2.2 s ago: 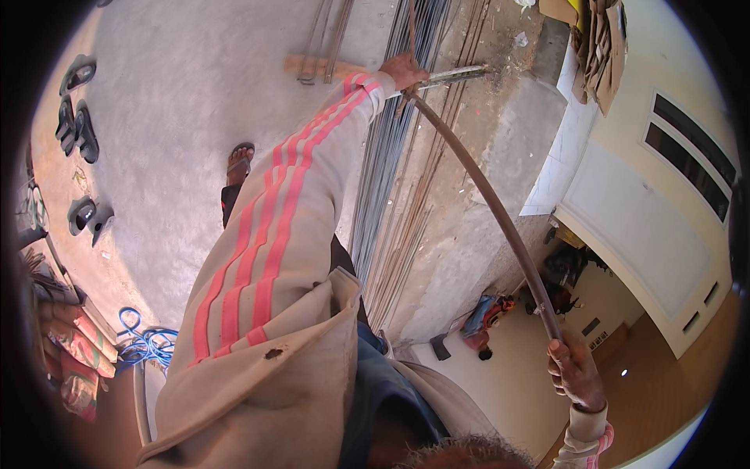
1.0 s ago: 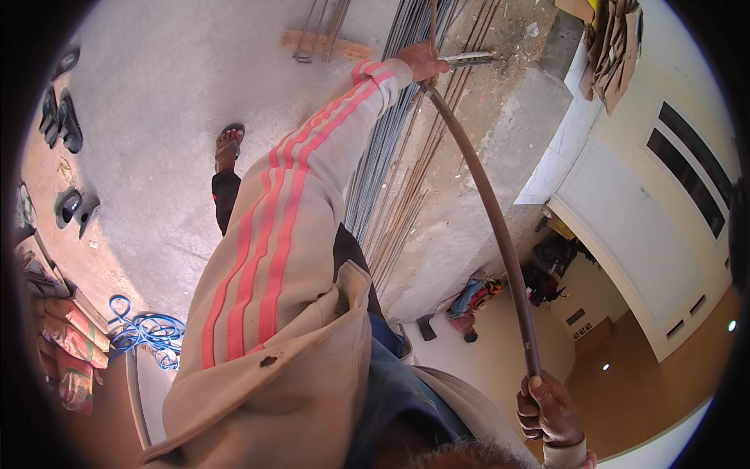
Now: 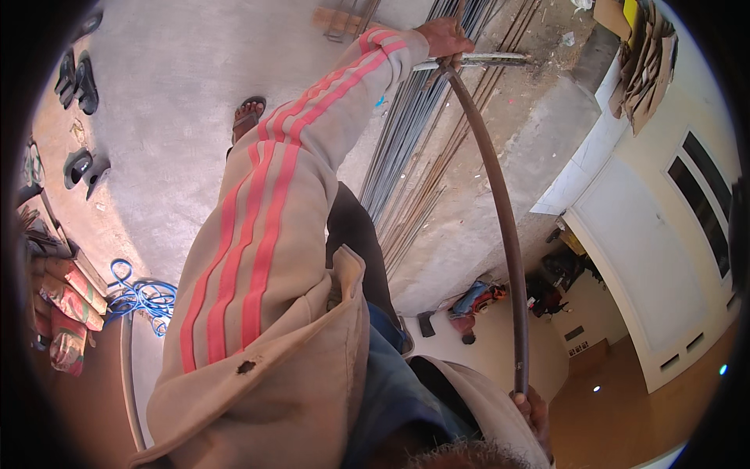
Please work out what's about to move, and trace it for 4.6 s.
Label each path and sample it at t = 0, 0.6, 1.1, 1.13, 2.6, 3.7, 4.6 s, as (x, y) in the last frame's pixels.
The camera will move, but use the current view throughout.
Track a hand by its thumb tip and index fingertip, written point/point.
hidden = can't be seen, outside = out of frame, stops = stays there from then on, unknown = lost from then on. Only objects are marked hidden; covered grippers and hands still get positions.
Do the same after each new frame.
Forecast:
rusty brown rebar bending lever: (506, 217) (521, 216) (517, 220) (515, 216) (513, 191) (519, 186) (497, 183)
steel rebar with hooked end: (462, 9) outside outside outside (468, 4) (479, 16) (473, 10)
left hand: (471, 49)/(458, 49) (480, 45)/(467, 52) (475, 49)/(462, 48) (476, 51)/(462, 48) (481, 54)/(466, 47) (489, 65)/(473, 60) (481, 59)/(469, 53)
right hand: (521, 398)/(509, 398) (529, 380)/(520, 396) (535, 322)/(517, 310) (537, 303)/(517, 289) (536, 239)/(513, 220) (543, 239)/(521, 222) (516, 251)/(496, 228)

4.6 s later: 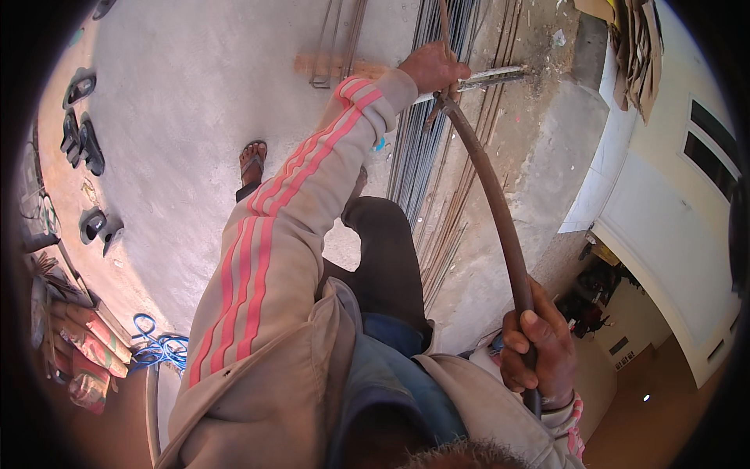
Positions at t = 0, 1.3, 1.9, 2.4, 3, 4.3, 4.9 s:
rusty brown rebar bending lever: (504, 223) (447, 220) (424, 242) (409, 247) (409, 253) (395, 236) (396, 242)
paint-flecked grey bending lever with blue jaw: hidden (378, 126) (366, 129) (351, 135) (350, 137) stops
steel rebar with hooked end: (444, 21) (454, 66) outside outside (398, 4) (389, 8) (392, 6)
left hand: (467, 76)/(453, 72) (467, 54)/(455, 66) (444, 47)/(434, 47) (421, 45)/(411, 46) (421, 46)/(408, 44) (413, 48)/(401, 48) (414, 58)/(402, 55)
right hand: (534, 309)/(512, 278) (443, 311)/(434, 272) (416, 323)/(408, 287) (414, 391)/(406, 401) (417, 397)/(410, 405) (401, 393)/(397, 400) (399, 402)/(399, 412)

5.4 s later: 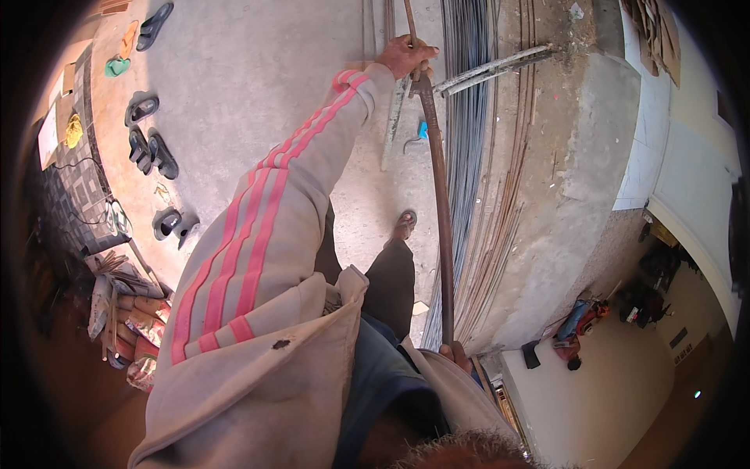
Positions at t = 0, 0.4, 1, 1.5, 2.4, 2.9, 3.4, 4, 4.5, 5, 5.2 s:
rusty brown rebar bending lever: (442, 199) (439, 198) (409, 199) (410, 190) (442, 198) (439, 195) (421, 182) (403, 163) (413, 148) (462, 181) (495, 173)
paint-flecked grey bending lever with blue jaw: (393, 123) (391, 123) (390, 109) (400, 120) (399, 123) (401, 128) (398, 117) (415, 121) (414, 122) (412, 113) (403, 118)
steel rebar with hooked end: (410, 18) (407, 16) (390, 9) (386, 8) (398, 17) (408, 20) (400, 12) (409, 11) (427, 10) outside outside
left hand: (437, 51)/(429, 54) (434, 49)/(424, 52) (406, 39)/(399, 50) (390, 37)/(385, 49) (418, 41)/(408, 52) (432, 45)/(419, 52) (419, 41)/(406, 49) (414, 34)/(406, 46) (422, 24)/(411, 35) (416, 27)/(409, 35) (394, 26)/(390, 39)
right hand: (445, 347)/(444, 359) (440, 342)/(440, 351) (409, 310)/(411, 320) (423, 287)/(423, 298) (446, 319)/(449, 332) (431, 317)/(436, 327) (419, 309)/(425, 316) (411, 295)/(416, 302) (406, 280)/(409, 287) (413, 290)/(415, 297) (438, 260)/(438, 269)

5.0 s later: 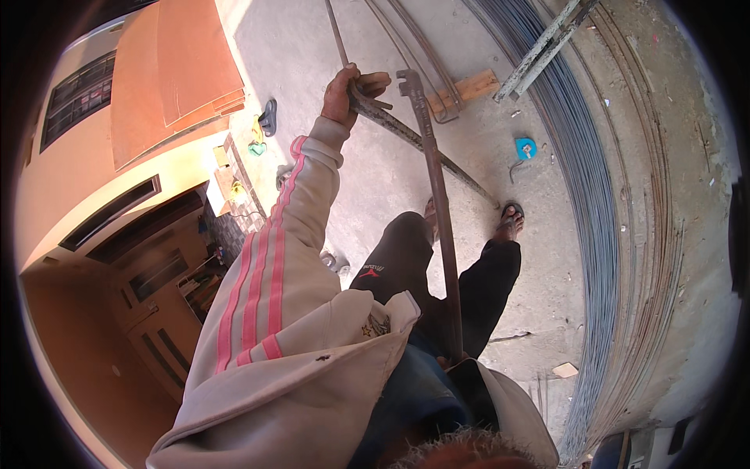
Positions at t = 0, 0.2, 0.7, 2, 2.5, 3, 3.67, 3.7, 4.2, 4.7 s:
rusty brown rebar bending lever: (442, 211) (558, 182) (588, 182) (579, 170) stops
paint-flecked grey bending lever with blue jaw: (420, 142) (416, 150) (417, 160) (397, 161) (487, 142) (553, 198) (475, 217) (477, 216) (490, 204) (471, 195)
steel rebar with hooked end: (336, 33) (323, 43) (301, 36) (316, 57) (324, 54) (354, 37) (427, 55) (428, 55) outside outside
straight steel rebar: hidden hidden hidden hidden hidden hidden hidden hidden (428, 65) (406, 9)
left hand: (350, 65)/(360, 73) (333, 79)/(341, 91) (307, 93)/(319, 100) (317, 87)/(333, 99) (354, 105)/(361, 117) (434, 108)/(441, 117) (440, 94)/(438, 95) (442, 89)/(441, 90) (436, 75)/(440, 79) (416, 18)/(431, 25)
right hand: (455, 351)/(464, 360) (515, 319)/(519, 330) (558, 232)/(558, 239) (425, 185)/(433, 179) (512, 134)/(510, 132) (558, 198)/(559, 198) (473, 254)/(481, 257) (474, 251)/(482, 255) (478, 246)/(486, 252) (455, 234)/(465, 243)

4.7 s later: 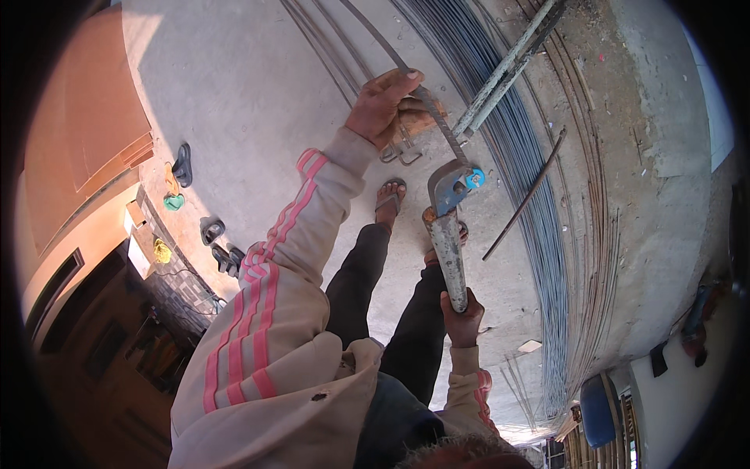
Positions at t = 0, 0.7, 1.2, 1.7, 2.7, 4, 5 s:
paint-flecked grey bending lever with blue jaw: (449, 252) (436, 178) (429, 144) (413, 127) (385, 160) (396, 162) (412, 163)
straight steel rebar: (396, 59) (378, 16) outside outside (254, 63) (324, 70) (324, 80)
left hand: (414, 75)/(422, 81) outside/(395, 14) outside outside (223, 35)/(247, 47) (299, 45)/(332, 66) (305, 57)/(340, 81)
right hand: (443, 293)/(452, 299) (428, 244)/(439, 247) (412, 204)/(419, 206) (391, 172)/(396, 166) (399, 165)/(407, 169) (397, 178)/(404, 177) (410, 177)/(416, 178)

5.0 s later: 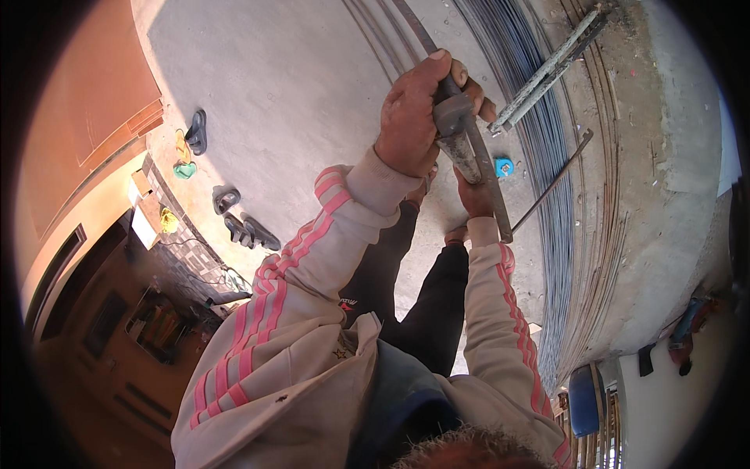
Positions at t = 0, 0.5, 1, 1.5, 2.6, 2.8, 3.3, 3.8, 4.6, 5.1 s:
paint-flecked grey bending lever with blue jaw: (461, 152) (467, 154) (471, 140) (478, 150) (461, 148) (462, 157) (460, 152) (456, 154) (455, 156) (454, 162)
straight steel rebar: (448, 82) (446, 82) (477, 78) (484, 87) (467, 85) (468, 88) (459, 89) (453, 97) (446, 99) (442, 110)
left hand: (433, 52)/(461, 86) (456, 82)/(470, 102) (459, 47)/(490, 81) (458, 37)/(487, 65) (448, 50)/(475, 76) (446, 50)/(475, 76) (441, 56)/(469, 82) (433, 64)/(458, 90) (425, 62)/(455, 93) (434, 81)/(452, 105)
right hand: (458, 166)/(464, 167) (458, 165)/(463, 164) (445, 154)/(454, 144) (459, 153)/(466, 146) (442, 149)/(449, 142) (441, 159)/(445, 150) (454, 162)/(459, 163) (450, 163)/(457, 166) (448, 160)/(454, 157) (452, 168)/(458, 170)

